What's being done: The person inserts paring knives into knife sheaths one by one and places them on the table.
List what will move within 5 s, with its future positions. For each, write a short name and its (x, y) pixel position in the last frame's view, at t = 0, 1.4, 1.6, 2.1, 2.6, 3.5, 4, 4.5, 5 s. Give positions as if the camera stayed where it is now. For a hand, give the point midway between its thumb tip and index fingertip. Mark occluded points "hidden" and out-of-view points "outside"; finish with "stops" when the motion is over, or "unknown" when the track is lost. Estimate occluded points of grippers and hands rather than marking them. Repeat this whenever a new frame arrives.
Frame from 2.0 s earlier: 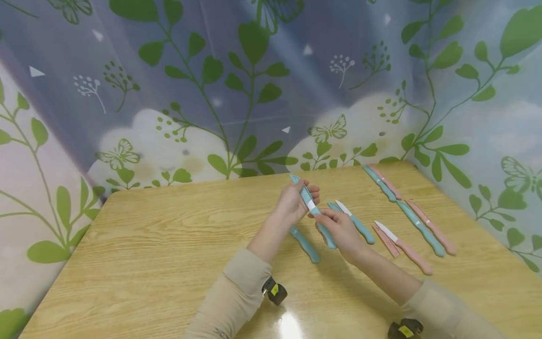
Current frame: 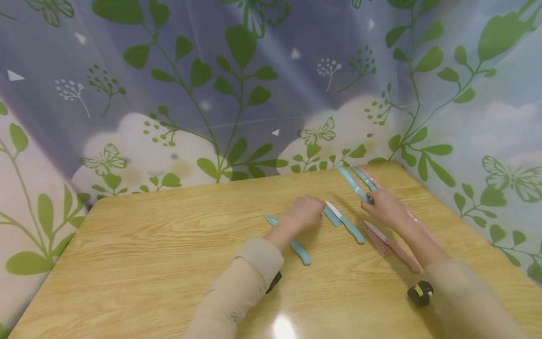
blue paring knife: (346, 222) (346, 222) (346, 222) (346, 222) (346, 222) (336, 222) (330, 218) (328, 220) (319, 220)
blue knife sheath: (331, 217) (320, 227) (319, 226) (321, 226) (318, 224) (304, 204) (299, 199) (292, 196) (285, 192)
left hand: (319, 210) (313, 222) (312, 221) (311, 221) (307, 221) (304, 205) (298, 196) (291, 191) (289, 187)
right hand: (362, 202) (356, 193) (357, 193) (356, 195) (341, 217) (336, 221) (331, 216) (328, 218) (322, 221)

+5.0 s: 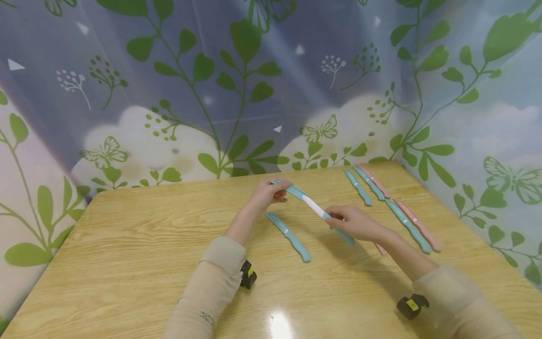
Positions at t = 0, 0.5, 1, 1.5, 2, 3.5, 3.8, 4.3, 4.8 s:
blue paring knife: (328, 218) (315, 212) (310, 214) stops
blue knife sheath: (290, 189) (282, 180) (280, 179) (281, 180) (283, 182) (291, 187) (292, 188) (295, 192) (294, 193)
left hand: (290, 184) (284, 170) (278, 166) (277, 166) (279, 168) (289, 173) (290, 174) (292, 177) (291, 179)
right hand: (323, 218) (309, 211) (304, 212) (301, 209) stops

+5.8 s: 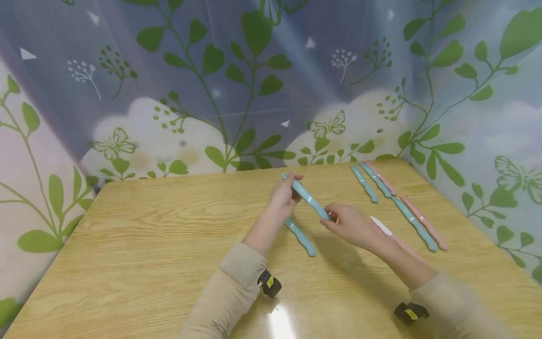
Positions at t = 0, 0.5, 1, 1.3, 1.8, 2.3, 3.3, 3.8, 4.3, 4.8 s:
blue paring knife: (317, 206) (335, 200) (359, 181) (359, 182) (357, 189) stops
blue knife sheath: (298, 187) (312, 186) (343, 163) (344, 167) (344, 177) stops
pink paring knife: (395, 239) (395, 239) (395, 239) (395, 239) (395, 239) (395, 239) (395, 239) (398, 241) (399, 243) (385, 235)
pink knife sheath: (384, 237) (384, 237) (384, 237) (384, 237) (384, 237) (383, 242) (362, 249) (357, 244) (354, 242) (348, 227)
left hand: (297, 174) (296, 179) (333, 208) (355, 226) (376, 244) (372, 242) (359, 246) (353, 240) (352, 240) (340, 229)
right hand: (319, 217) (339, 209) (357, 191) (363, 194) (357, 197) (357, 198) (375, 215) (386, 233) (390, 236) (376, 229)

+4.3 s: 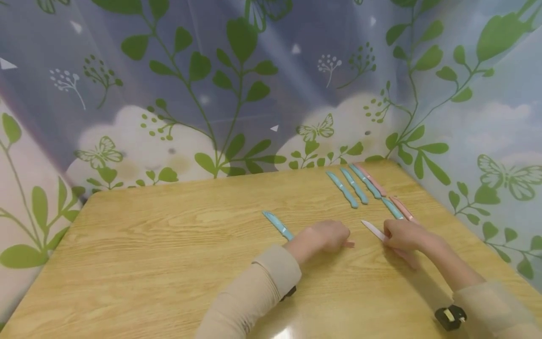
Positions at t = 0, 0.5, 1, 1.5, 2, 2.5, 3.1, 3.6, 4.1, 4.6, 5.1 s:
pink paring knife: (389, 243) (375, 236) (366, 229) (373, 230) (361, 232) (330, 222) (317, 216) (304, 213) stops
pink knife sheath: (344, 244) (338, 229) (333, 220) (329, 213) (317, 207) (293, 184) (284, 182) (279, 183) (282, 184) (287, 188) (294, 190)
left hand: (343, 242) (331, 231) (328, 221) (324, 215) (316, 205) (295, 174) (286, 168) (279, 167) (284, 170) (288, 173) (295, 175)
right hand: (381, 236) (366, 230) (357, 223) (363, 226) (351, 227) (323, 216) (310, 210) (299, 208) (299, 205) (300, 204) (303, 202)

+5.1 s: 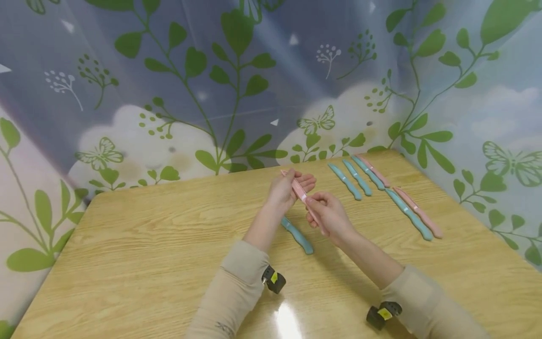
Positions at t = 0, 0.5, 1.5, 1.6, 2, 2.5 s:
pink paring knife: (309, 205) (311, 206) (380, 212) (393, 216) (400, 226) hidden
pink knife sheath: (296, 186) (297, 186) (363, 201) (375, 204) (388, 208) hidden
left hand: (296, 170) (298, 171) (286, 191) (276, 195) (258, 200) unknown
right hand: (306, 197) (306, 199) (370, 209) (383, 213) (395, 223) unknown

